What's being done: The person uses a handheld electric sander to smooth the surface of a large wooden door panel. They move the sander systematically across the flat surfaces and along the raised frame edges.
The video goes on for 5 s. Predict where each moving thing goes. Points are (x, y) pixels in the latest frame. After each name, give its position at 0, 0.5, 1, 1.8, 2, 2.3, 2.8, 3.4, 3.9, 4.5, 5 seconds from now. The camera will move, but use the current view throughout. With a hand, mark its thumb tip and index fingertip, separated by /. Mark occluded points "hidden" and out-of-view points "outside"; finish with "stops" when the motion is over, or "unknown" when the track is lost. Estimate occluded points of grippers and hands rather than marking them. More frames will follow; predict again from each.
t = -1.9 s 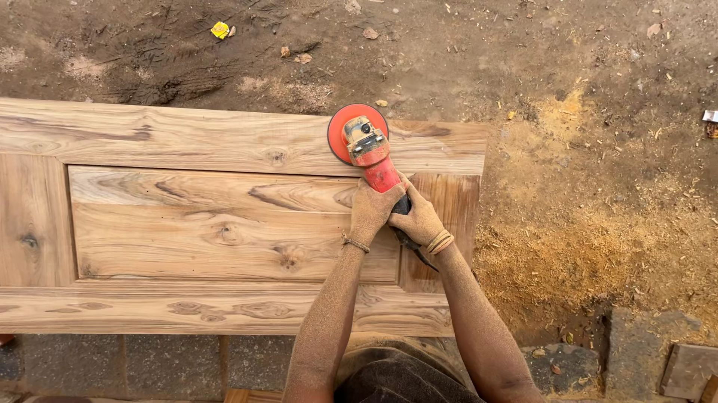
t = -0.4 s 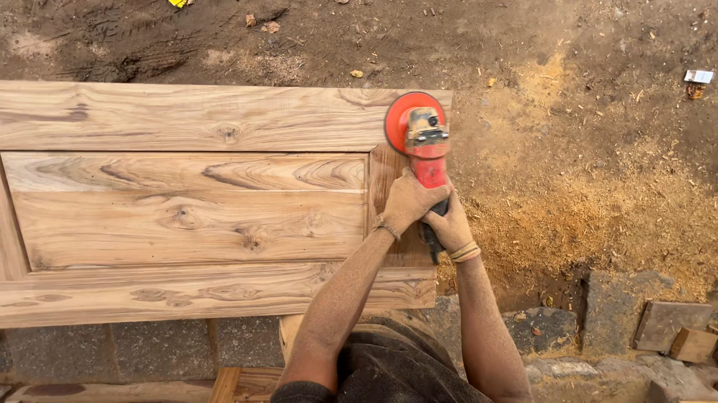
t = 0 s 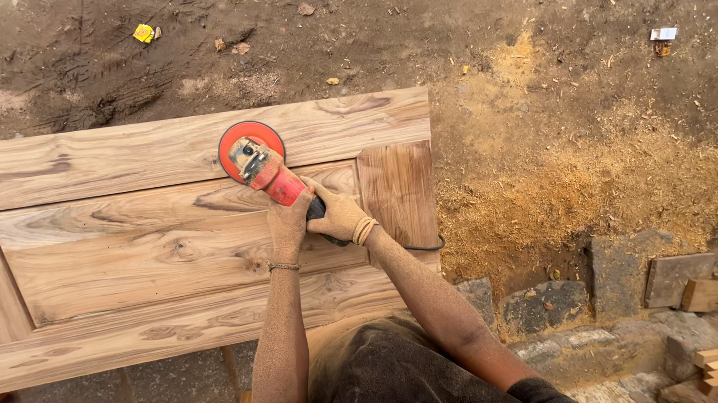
red electric disc sander: (271, 177) (425, 148) (486, 149) (431, 139) (375, 145) (244, 178) (325, 143) (402, 164) (300, 183) (475, 162) (460, 160)
left hand: (311, 186)/(299, 183) (453, 174)/(423, 165) (505, 179)/(468, 168) (455, 170)/(417, 162) (403, 175)/(382, 169) (280, 193)/(264, 189) (357, 162)/(345, 159) (428, 192)/(397, 181) (335, 202)/(321, 201) (497, 192)/(458, 183) (482, 192)/(444, 184)
right hand: (306, 224)/(304, 174) (430, 201)/(446, 160) (473, 196)/(485, 177) (427, 192)/(439, 161) (379, 202)/(390, 165) (275, 226)/(276, 181) (347, 197)/(354, 151) (405, 217)/(417, 183) (328, 233)/(331, 187) (472, 214)/(485, 187) (456, 210)/(464, 191)

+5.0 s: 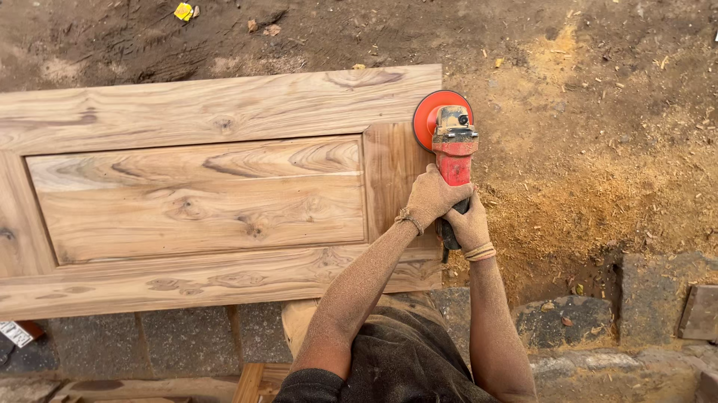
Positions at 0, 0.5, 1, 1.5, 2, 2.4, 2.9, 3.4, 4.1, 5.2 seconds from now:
red electric disc sander: (453, 154) (307, 160) (199, 169) (384, 149) (477, 286) (490, 348) (405, 264) (380, 174) (383, 201) (387, 321)
left hand: (472, 189)/(437, 179) (329, 188)/(309, 177) (227, 190)/(223, 184) (400, 190)/(374, 175) (466, 329)/(450, 300) (464, 387)/(453, 340) (402, 300)/(383, 264) (384, 213)/(374, 196) (389, 239)/(376, 209) (384, 362)/(368, 322)
right hand: (443, 205)/(455, 188) (302, 211)/(315, 192) (221, 221)/(234, 186) (370, 207)/(386, 190) (435, 318)/(453, 306) (428, 356)/(460, 351) (366, 300)/(400, 279) (343, 220)/(379, 193) (346, 245)/(384, 217) (348, 364)/(389, 338)

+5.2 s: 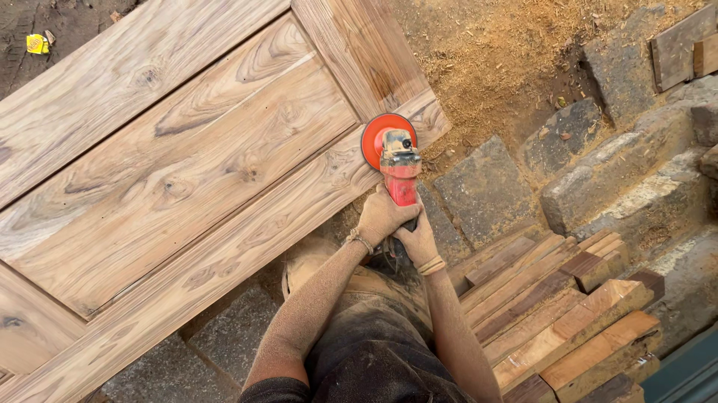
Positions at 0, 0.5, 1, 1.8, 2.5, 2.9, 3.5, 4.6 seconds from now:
red electric disc sander: (401, 177) (366, 81) (371, 91) (419, 172) (373, 57) (416, 134) (386, 104) (416, 173)
left hand: (419, 209)/(387, 195) (386, 109)/(355, 110) (396, 121)/(363, 120) (433, 204)/(403, 189) (397, 91)/(364, 86) (438, 165)/(407, 151) (406, 135)/(374, 128) (435, 202)/(400, 189)
right hand: (390, 227)/(411, 190) (361, 139)/(376, 106) (369, 147)/(386, 110) (405, 215)/(422, 187) (370, 112)/(388, 79) (409, 190)/(428, 156) (380, 161)/(395, 132) (404, 221)/(419, 192)

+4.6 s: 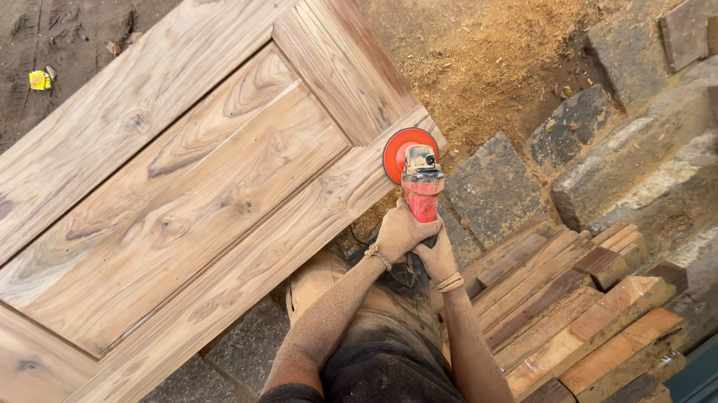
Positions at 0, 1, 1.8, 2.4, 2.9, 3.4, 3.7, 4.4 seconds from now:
red electric disc sander: (422, 193) (406, 121) (375, 81) (463, 188) (533, 65) (368, 113) (367, 173) (478, 186)
left hand: (441, 224)/(406, 209) (420, 152)/(389, 139) (397, 119)/(371, 108) (471, 227)/(439, 204) (537, 123)/(501, 85) (406, 138)/(366, 130) (414, 178)/(386, 175) (512, 161)/(486, 185)
right hand: (410, 243)/(426, 211) (388, 171)/(411, 138) (373, 148)/(393, 116) (431, 235)/(455, 214) (527, 236)/(545, 210) (672, 210)/(677, 201) (506, 109)/(486, 73) (555, 176)/(487, 165)

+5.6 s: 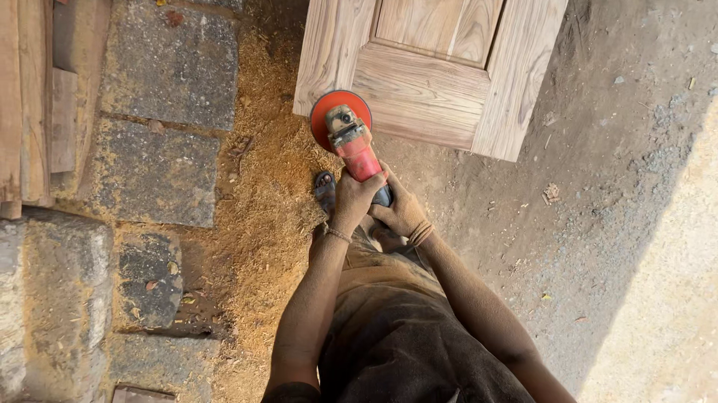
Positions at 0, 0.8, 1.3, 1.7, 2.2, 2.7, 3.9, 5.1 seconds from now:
red electric disc sander: (355, 150) (447, 149) (486, 162) (423, 137) (338, 126) (402, 123) (366, 129) (461, 167)
left hand: (385, 175)/(370, 167) (475, 179)/(444, 169) (502, 197)/(466, 182) (443, 172)/(413, 161) (368, 154)/(353, 147) (426, 156)/(401, 146) (387, 163)/(372, 157) (465, 205)/(453, 193)
right hand: (367, 210)/(383, 162) (449, 209)/(471, 163) (469, 214)/(496, 179) (414, 198)/(435, 160) (347, 187)/(367, 139) (399, 183)/(422, 143) (362, 190)/(388, 147) (446, 248)/(453, 205)

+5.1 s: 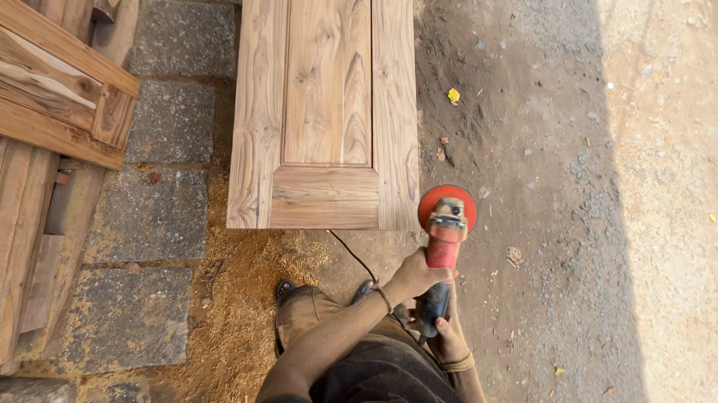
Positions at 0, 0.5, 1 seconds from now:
red electric disc sander: (444, 240) (324, 222) (336, 284)
left hand: (453, 276)/(442, 265) (335, 242)/(342, 231) (355, 306)/(355, 290)
right hand: (438, 322)/(444, 277) (367, 307)/(362, 260) (398, 366)/(377, 322)

